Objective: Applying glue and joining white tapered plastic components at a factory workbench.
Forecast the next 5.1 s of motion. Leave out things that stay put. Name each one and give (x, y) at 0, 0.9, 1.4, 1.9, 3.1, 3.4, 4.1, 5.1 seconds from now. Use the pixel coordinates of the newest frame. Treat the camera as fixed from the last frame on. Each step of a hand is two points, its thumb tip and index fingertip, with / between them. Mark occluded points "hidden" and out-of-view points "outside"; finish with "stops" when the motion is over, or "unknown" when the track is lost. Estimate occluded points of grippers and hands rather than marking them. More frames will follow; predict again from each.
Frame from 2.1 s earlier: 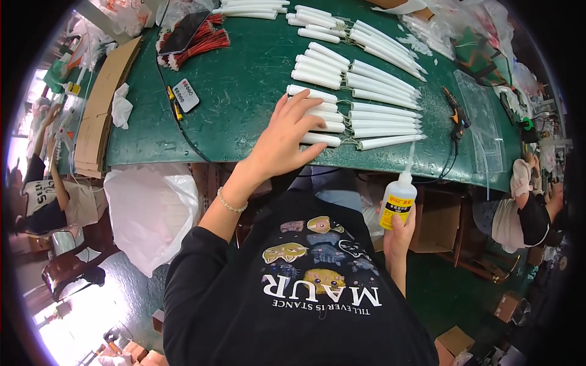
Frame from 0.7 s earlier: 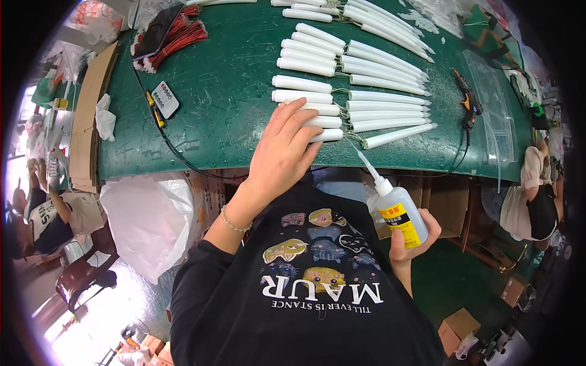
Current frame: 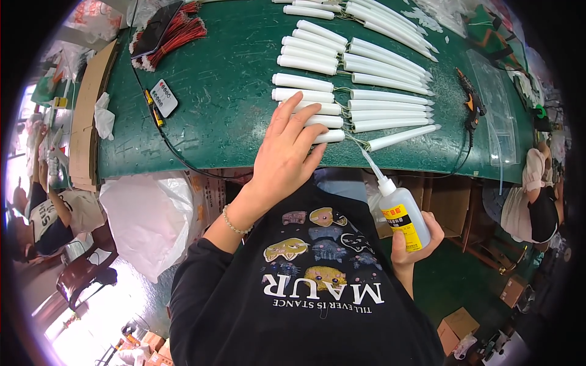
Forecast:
glue bottle with yellow label: (403, 218) (398, 221) (401, 212) (400, 207) (392, 176) (395, 171) (453, 134) (448, 35)
left hand: (322, 144)/(321, 131) (321, 143)/(323, 128) (321, 143)/(326, 119) unknown
right hand: (394, 234)/(426, 214) (391, 234)/(421, 218) (391, 228)/(424, 211) (389, 222)/(423, 203) (385, 193)/(417, 172) (387, 189)/(421, 169) (458, 157)/(454, 134) (443, 66)/(445, 59)

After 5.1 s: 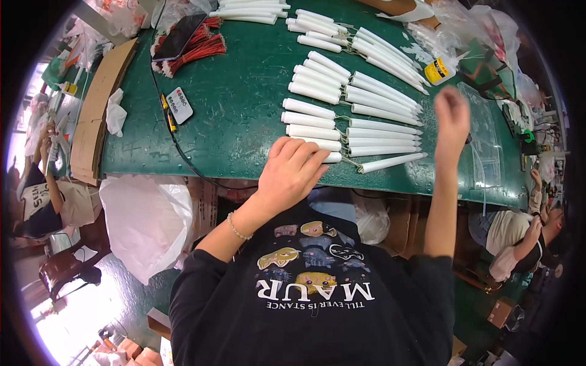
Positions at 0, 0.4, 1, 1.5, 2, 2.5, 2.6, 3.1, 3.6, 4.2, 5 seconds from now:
white two-part plastic taper candle: (366, 167) (368, 172) (358, 169) (357, 168) (357, 169) (357, 173) (356, 174) (357, 179) (354, 178) (352, 175) (326, 175)
left hand: (323, 168)/(327, 154) (343, 198)/(347, 177) (357, 201)/(353, 170) (322, 174)/(329, 157) (323, 175)/(326, 159) (335, 183)/(336, 163) (336, 185)/(337, 166) (339, 190)/(341, 173) (339, 185)/(338, 171) (337, 184)/(333, 170) (301, 179)/(302, 167)
right hand: (435, 103)/(438, 97) (373, 178)/(377, 162) (366, 176)/(368, 163) (364, 174)/(367, 162) (364, 176)/(368, 162) (365, 180)/(368, 167) (365, 181)/(368, 168) (364, 187)/(366, 172) (361, 185)/(364, 168) (356, 185)/(360, 171) (341, 186)/(348, 171)

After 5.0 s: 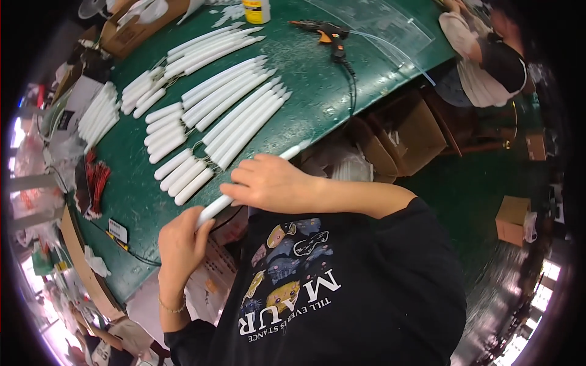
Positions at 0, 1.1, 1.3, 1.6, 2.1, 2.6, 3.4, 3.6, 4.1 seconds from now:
white two-part plastic taper candle: (223, 202) (136, 203) (122, 213) (116, 223) stops
white two-part plastic taper candle: (224, 163) (224, 163) (226, 164) (226, 163) (229, 165) (237, 175) (240, 180) (239, 178) (229, 182)
left hand: (209, 223)/(202, 214) (159, 226)/(151, 221) (142, 231)/(132, 226) (194, 203)/(182, 193) (217, 192)/(208, 183) (222, 196)/(223, 185) (234, 195)/(226, 193) (235, 194)/(227, 192) (220, 206)/(209, 198)
right hand: (238, 202)/(229, 187) (232, 159)/(207, 145) (246, 153)/(235, 140) (247, 157)/(236, 144) (244, 160)/(233, 149) (247, 172)/(232, 164) (250, 182)/(237, 170) (251, 178)/(237, 169) (243, 176)/(223, 167)

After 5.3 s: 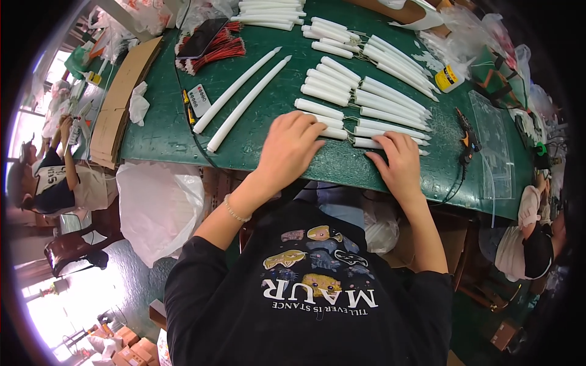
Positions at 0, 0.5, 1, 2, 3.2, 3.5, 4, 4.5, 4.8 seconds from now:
white two-part plastic taper candle: (359, 142) (360, 145) (355, 156) (353, 153) (237, 94) stops
white two-part plastic taper candle: (360, 132) (360, 132) (360, 132) (360, 132) (359, 131) (359, 133) (360, 140) (362, 151) (359, 165)
left hand: (318, 142)/(321, 125) (338, 152)/(337, 142) (342, 163)/(339, 153) (339, 165)/(336, 151) (305, 134)/(308, 118) (332, 131)/(332, 119) (341, 148)/(339, 137) (347, 155)/(347, 168) (348, 162)/(343, 179)
right hand: (373, 153)/(379, 139) (371, 154)/(375, 141) (367, 165)/(365, 150) (368, 161)/(363, 142) (374, 141)/(376, 127) (368, 141)/(370, 126) (370, 148)/(371, 135) (370, 160)/(371, 144) (368, 171)/(367, 154)

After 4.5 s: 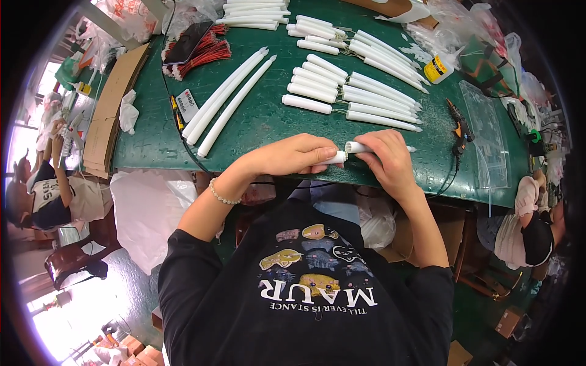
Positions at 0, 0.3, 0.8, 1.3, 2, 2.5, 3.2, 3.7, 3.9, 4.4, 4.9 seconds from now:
white two-part plastic taper candle: (351, 147) (349, 161) (348, 161) (345, 158) (342, 158) (336, 155) (300, 114) (252, 93) (242, 111) stops
white two-part plastic taper candle: (352, 115) (352, 115) (352, 115) (352, 115) (352, 115) (352, 115) (352, 116) (352, 116) (352, 118) (350, 126) (350, 130)
left hand: (336, 152)/(336, 165) (337, 159)/(334, 177) (337, 155)/(329, 174) (337, 162)/(327, 162) (337, 165)/(324, 160) (316, 165)/(306, 154) (273, 141)/(268, 130) (241, 117)/(237, 102) (314, 121)/(315, 105) (329, 132)/(325, 123) (336, 137)/(334, 140)
right hand: (360, 155)/(359, 139) (359, 167)/(356, 150) (358, 169)/(355, 152) (356, 167)/(354, 149) (352, 168)/(349, 153) (360, 164)/(354, 145) (346, 143)/(336, 114) (367, 127)/(372, 113) (360, 125)/(364, 112) (358, 134)/(361, 121) (359, 139)/(361, 125)

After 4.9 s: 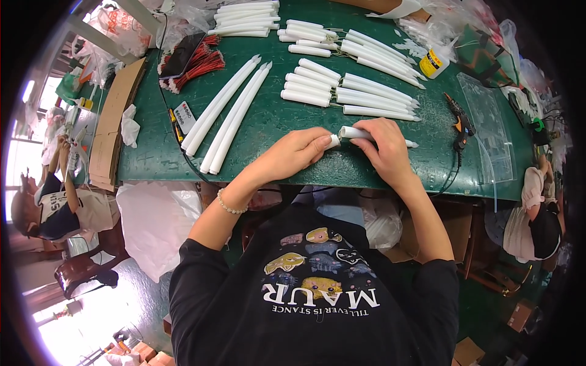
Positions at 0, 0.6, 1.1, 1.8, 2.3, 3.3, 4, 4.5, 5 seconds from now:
white two-part plastic taper candle: (345, 133) (349, 135) (352, 140) (353, 137) (360, 140) (346, 153) (346, 149) (348, 157) (345, 173)
left hand: (331, 142)/(330, 144) (329, 137)/(326, 139) (341, 146)/(335, 140) (341, 145)/(336, 143) (349, 147)/(345, 149) (331, 152)/(329, 159) (334, 161)/(332, 142) (331, 164)/(337, 149) (328, 176)/(332, 167)
right hand: (355, 141)/(357, 127) (357, 144)/(359, 130) (362, 149)/(359, 133) (363, 143)/(356, 128) (370, 143)/(362, 130) (357, 162)/(348, 143) (355, 159)/(350, 141) (357, 165)/(350, 148) (356, 181)/(346, 165)

